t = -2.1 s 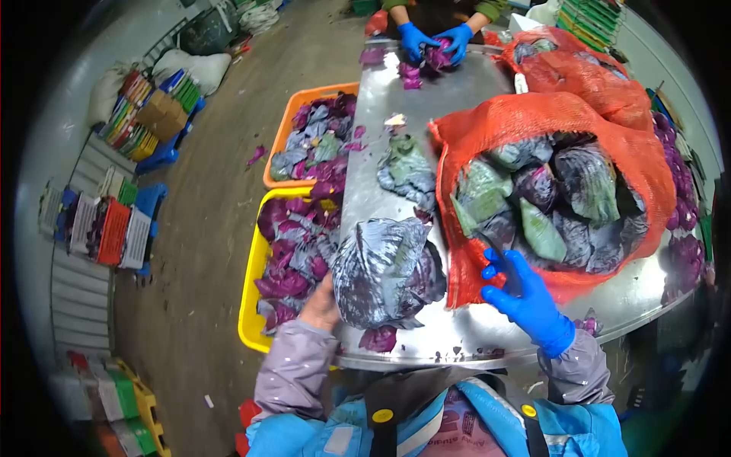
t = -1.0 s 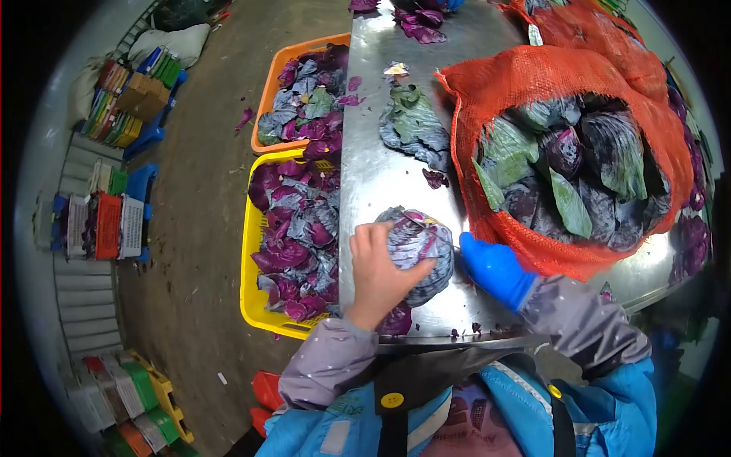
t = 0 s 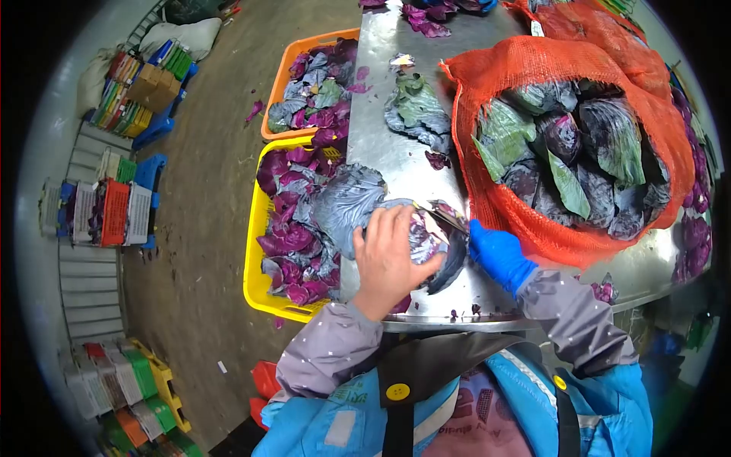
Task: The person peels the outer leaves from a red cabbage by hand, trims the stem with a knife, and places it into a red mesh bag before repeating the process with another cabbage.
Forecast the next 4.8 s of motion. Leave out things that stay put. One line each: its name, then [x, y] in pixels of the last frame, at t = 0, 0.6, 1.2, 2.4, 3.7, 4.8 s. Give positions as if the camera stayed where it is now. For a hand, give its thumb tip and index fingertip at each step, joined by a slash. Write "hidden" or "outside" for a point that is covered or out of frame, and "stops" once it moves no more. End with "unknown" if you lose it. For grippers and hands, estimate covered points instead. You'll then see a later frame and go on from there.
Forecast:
red cabbage head: [413, 244] [371, 276] [364, 273] [374, 255] [405, 259] [393, 246]
curved metal knife: [448, 219] [414, 192] [396, 192] [411, 231] [429, 190] [433, 182]
left hand: [434, 254]/[411, 211] [373, 304]/[334, 268] [390, 281]/[355, 238] [386, 285]/[335, 242] [430, 289]/[399, 246] [410, 268]/[373, 219]
right hand: [468, 244]/[474, 235] [437, 203]/[437, 194] [416, 204]/[415, 198] [423, 252]/[413, 255] [435, 211]/[436, 204] [429, 186]/[434, 183]

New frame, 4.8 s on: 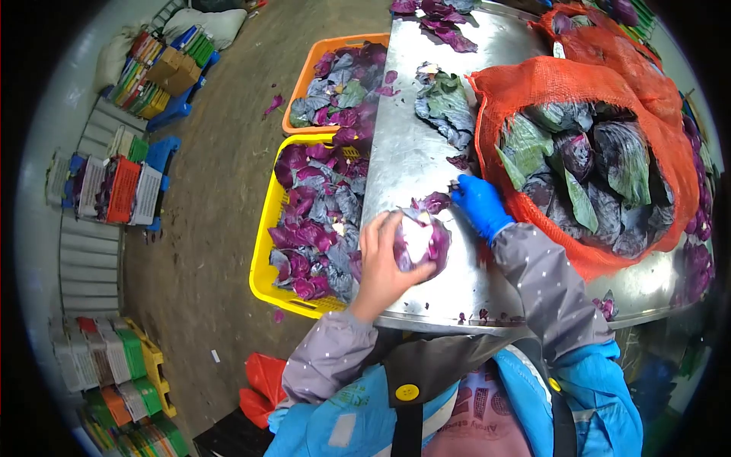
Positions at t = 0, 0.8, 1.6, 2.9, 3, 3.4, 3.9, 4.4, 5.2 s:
red cabbage head: [413, 243] [413, 245] [413, 250] [411, 256] [413, 255] [414, 251] [418, 252] [422, 265] [411, 252]
curved metal knife: [453, 187] [403, 178] [456, 191] [439, 179] [433, 185] [410, 224] [415, 198] [406, 209] [413, 238]
left hand: [428, 266]/[397, 215] [431, 268]/[400, 217] [429, 270]/[393, 224] [423, 284]/[387, 240] [427, 281]/[389, 237] [430, 274]/[395, 230] [435, 276]/[403, 235] [437, 292]/[413, 247] [434, 276]/[388, 244]
right hand: [450, 190]/[454, 188] [422, 196]/[419, 182] [460, 212]/[463, 203] [436, 205]/[438, 192] [440, 207]/[442, 188] [443, 242]/[414, 216] [434, 219]/[415, 196] [415, 230]/[416, 207] [440, 257]/[416, 233]

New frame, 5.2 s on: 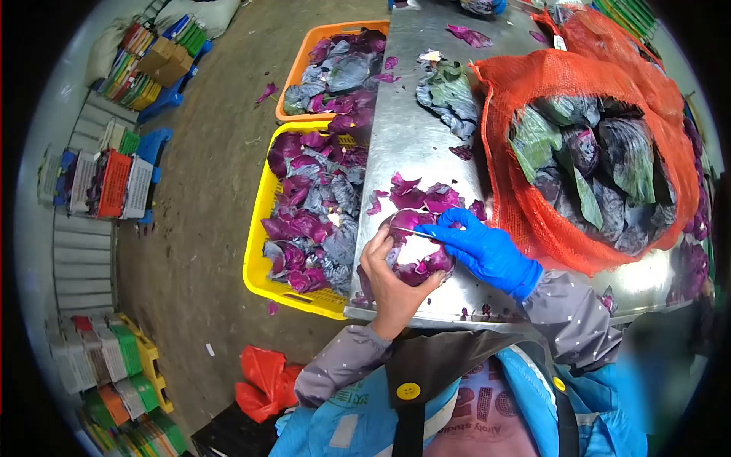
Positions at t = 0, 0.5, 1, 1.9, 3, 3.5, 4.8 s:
curved metal knife: [419, 233] [439, 201] [439, 215] [450, 230] [448, 239] [449, 225] [409, 204]
left hand: [439, 272]/[391, 238] [442, 277]/[403, 244] [446, 274]/[408, 240] [434, 292]/[413, 248] [435, 295]/[423, 258] [439, 293]/[427, 255] [440, 290]/[437, 248]
right hand: [447, 253]/[423, 228] [455, 226]/[449, 211] [443, 245]/[452, 221] [441, 239]/[443, 225] [483, 249]/[470, 234] [470, 235]/[472, 226] [427, 221]/[414, 205]

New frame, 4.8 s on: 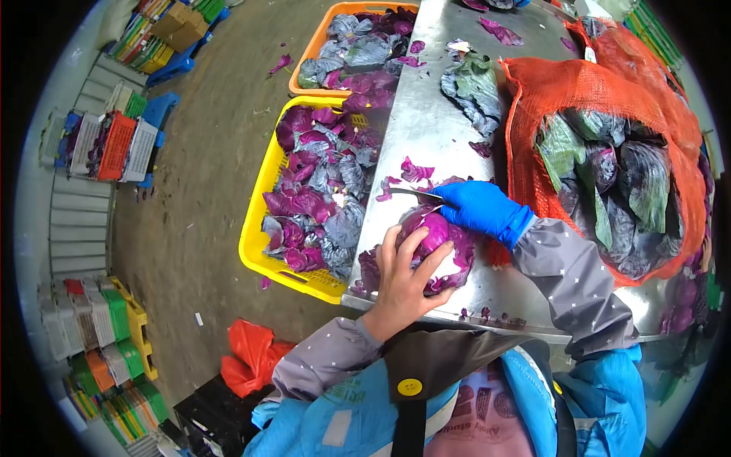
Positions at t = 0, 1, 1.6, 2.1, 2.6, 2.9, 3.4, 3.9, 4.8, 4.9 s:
red cabbage head: [434, 249] [409, 208] [435, 229] [431, 233] [441, 232] [449, 231] [458, 230] [442, 234] [435, 238] [437, 239]
curved metal knife: [423, 195] [464, 183] [455, 199] [471, 192] [456, 199] [459, 191] [466, 166] [482, 156] [486, 164] [500, 160]
left hand: [445, 290]/[449, 247] [420, 226]/[372, 176] [453, 258]/[427, 198] [433, 271]/[428, 204] [468, 256]/[434, 198] [476, 260]/[454, 199] [480, 255]/[457, 196] [456, 265]/[417, 215] [442, 275]/[412, 212] [444, 279]/[419, 215]
right hand: [440, 216]/[427, 197] [464, 214]/[461, 203] [463, 230]/[463, 206] [472, 206]/[474, 169] [486, 238]/[471, 198] [483, 223]/[467, 188] [471, 184]/[468, 177] [473, 197]/[481, 181] [475, 208]/[479, 174] [487, 202]/[491, 165]

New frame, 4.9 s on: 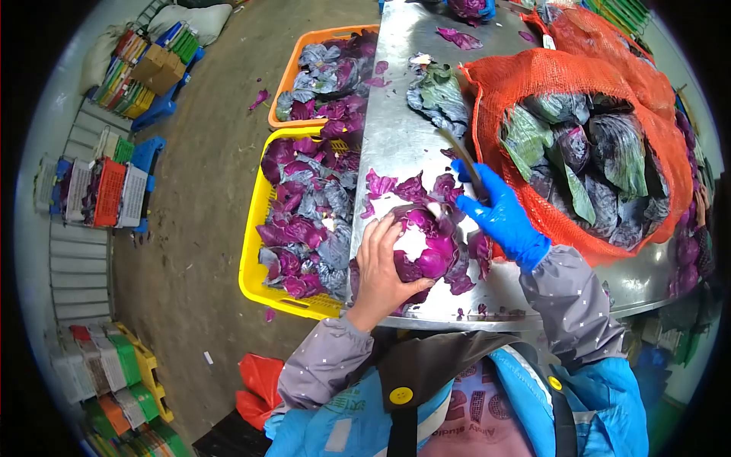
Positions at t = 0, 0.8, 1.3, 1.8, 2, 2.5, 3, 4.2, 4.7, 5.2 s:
red cabbage head: [418, 243] [420, 253] [431, 246] [430, 236] [422, 241] [405, 253] [415, 259] [381, 250] [384, 249] [388, 246]
curved metal knife: [465, 160] [461, 193] [486, 238] [464, 199] [479, 179] [421, 212] [401, 206] [381, 228] [394, 235] [450, 196]
left hand: [432, 281]/[397, 224] [438, 283]/[415, 241] [455, 271]/[435, 228] [457, 257]/[439, 208] [430, 268]/[416, 219] [418, 264]/[376, 227] [432, 280]/[395, 228] [368, 239]/[352, 220] [372, 237]/[355, 218] [362, 236]/[353, 221]
right hand: [459, 201]/[458, 166] [468, 213]/[465, 186] [501, 263]/[490, 242] [481, 208]/[489, 207] [484, 188]/[493, 188] [432, 233]/[429, 218] [411, 248]/[418, 214] [404, 268]/[387, 225] [409, 248]/[404, 222] [436, 236]/[447, 230]

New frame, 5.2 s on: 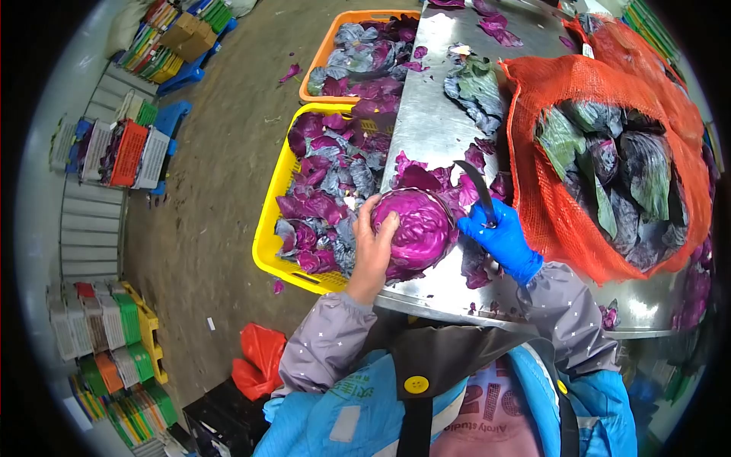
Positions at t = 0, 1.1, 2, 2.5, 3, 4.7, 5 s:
red cabbage head: [411, 230] [419, 215] [414, 231] [422, 234] [422, 244] [407, 224] [417, 227]
curved metal knife: [480, 187] [448, 166] [450, 157] [421, 196] [428, 200] [476, 174] [479, 175]
left hand: [386, 216]/[379, 201] [426, 232]/[399, 189] [428, 254]/[403, 202] [438, 258]/[414, 206] [442, 267]/[419, 216] [437, 263]/[391, 209] [390, 232]/[401, 204]
right hand: [461, 225]/[472, 222] [453, 182]/[460, 182] [454, 185]/[460, 173] [426, 211]/[435, 205] [434, 212]/[440, 202] [463, 209]/[477, 162] [446, 229]/[448, 190]

